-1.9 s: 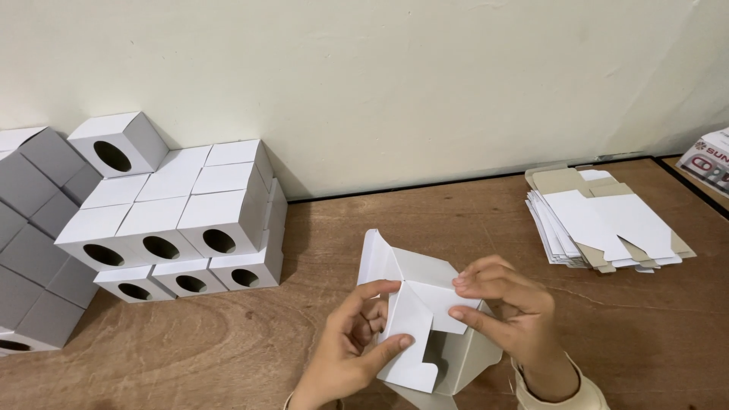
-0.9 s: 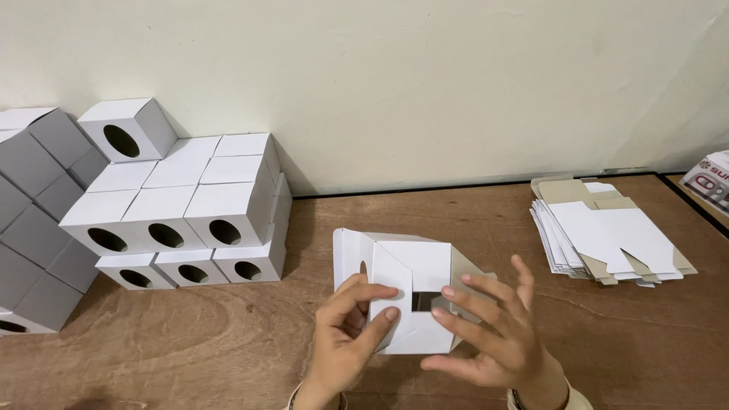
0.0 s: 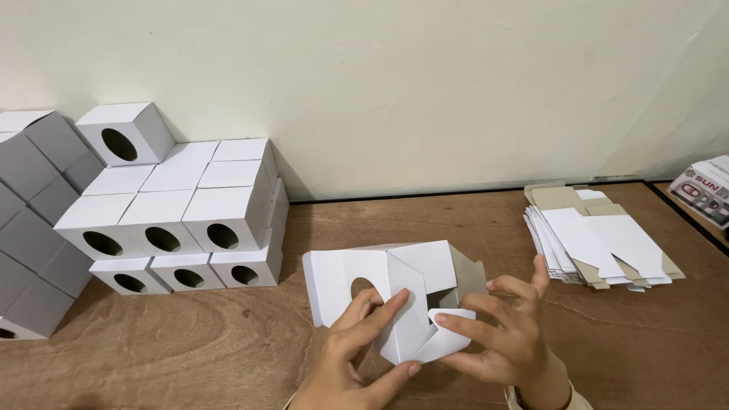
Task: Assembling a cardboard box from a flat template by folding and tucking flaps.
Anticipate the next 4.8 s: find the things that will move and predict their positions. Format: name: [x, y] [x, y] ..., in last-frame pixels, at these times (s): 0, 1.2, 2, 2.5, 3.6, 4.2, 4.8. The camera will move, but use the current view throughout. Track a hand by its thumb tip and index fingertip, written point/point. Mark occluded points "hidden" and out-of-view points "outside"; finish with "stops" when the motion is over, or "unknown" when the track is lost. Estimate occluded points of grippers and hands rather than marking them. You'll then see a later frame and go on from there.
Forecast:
white cardboard box with oval window: [401, 298] [426, 300] [418, 287] [413, 290] [408, 279] [426, 288] [426, 279]
left hand: [417, 364]/[410, 292] [422, 351]/[395, 278] [440, 349]/[446, 310] [422, 335]/[431, 305] [403, 311]/[390, 264] [428, 323]/[393, 259] [422, 321]/[388, 274]
right hand: [429, 350]/[440, 321] [542, 321]/[580, 279] [456, 323]/[475, 306] [452, 325]/[469, 303] [453, 312]/[472, 274] [465, 302]/[476, 327] [469, 312]/[462, 320]

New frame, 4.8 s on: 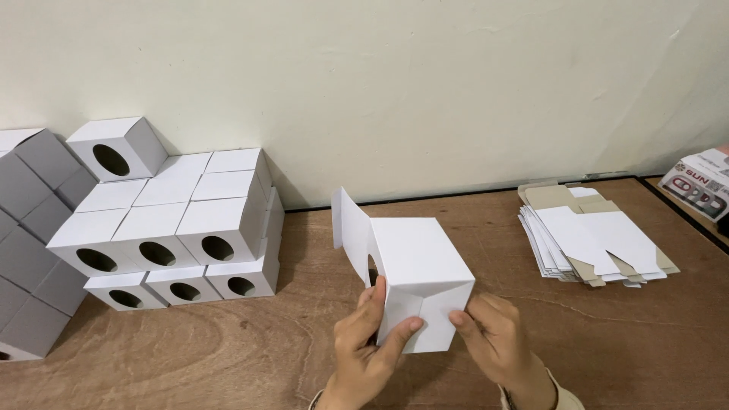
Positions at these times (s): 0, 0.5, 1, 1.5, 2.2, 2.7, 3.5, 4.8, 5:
white cardboard box with oval window: [419, 282] [424, 303] [426, 298] [431, 342] [438, 341] [435, 368] [446, 329] [425, 312] [425, 323]
left hand: [416, 324]/[381, 279] [396, 355]/[361, 300] [394, 374]/[369, 295] [391, 407]/[378, 342] [390, 397]/[365, 374] outside/[414, 378] [407, 384]/[410, 288] [429, 384]/[365, 263] [423, 388]/[385, 273]
right hand: [462, 313]/[456, 322] [522, 304]/[458, 271] [436, 348]/[458, 280] outside/[469, 331] outside/[489, 356] outside/[472, 380] [473, 387]/[456, 325] [551, 352]/[567, 283] [566, 276]/[586, 256]

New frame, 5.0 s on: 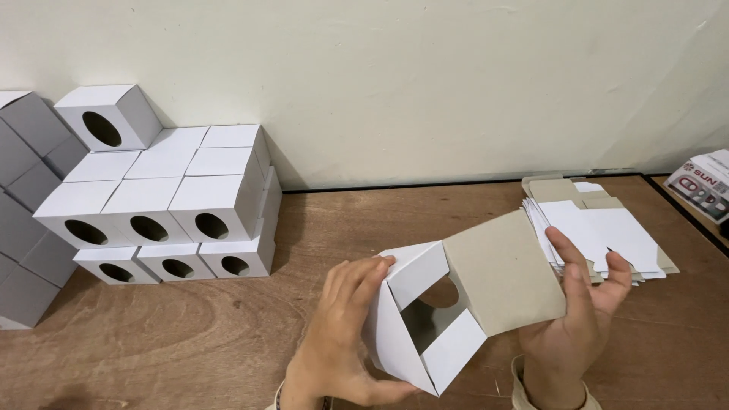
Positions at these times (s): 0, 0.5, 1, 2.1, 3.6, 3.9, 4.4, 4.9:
white cardboard box with oval window: [424, 317] [384, 303] [407, 319] [388, 333] [439, 354] [435, 350] [430, 343] [415, 285]
left hand: [419, 383]/[385, 264] [389, 366]/[368, 263] [424, 383]/[414, 298] outside/[374, 282] outside/[423, 322] outside/[424, 317] [422, 405]/[426, 316] [433, 367]/[386, 276]
right hand: [572, 274]/[594, 254] [498, 284]/[511, 263] [493, 268]/[497, 268] [502, 277]/[491, 295] outside/[437, 348] outside/[425, 339] outside/[424, 332] [436, 383]/[445, 302]

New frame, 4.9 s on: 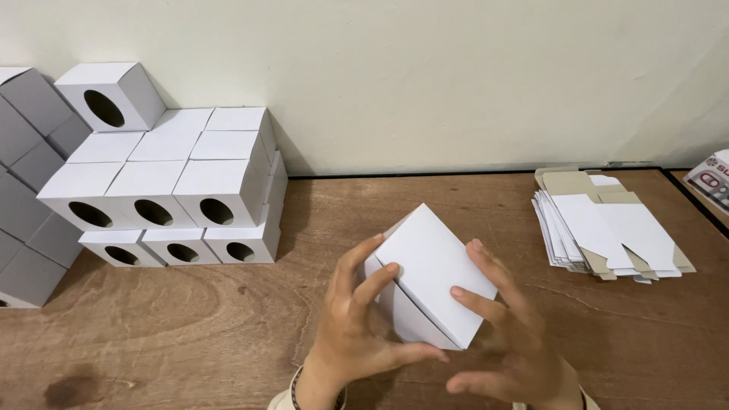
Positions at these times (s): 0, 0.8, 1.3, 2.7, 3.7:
white cardboard box with oval window: [427, 279] [458, 334] [449, 367] [446, 320] [433, 305]
left hand: [444, 363]/[398, 270] [419, 378]/[411, 344] [392, 308]/[413, 305] [432, 348]/[426, 312] [404, 325]/[393, 300]
right hand: [446, 379]/[459, 298] [500, 377]/[491, 354] [485, 364]/[480, 340] [473, 351]/[460, 329] [484, 336]/[488, 269]

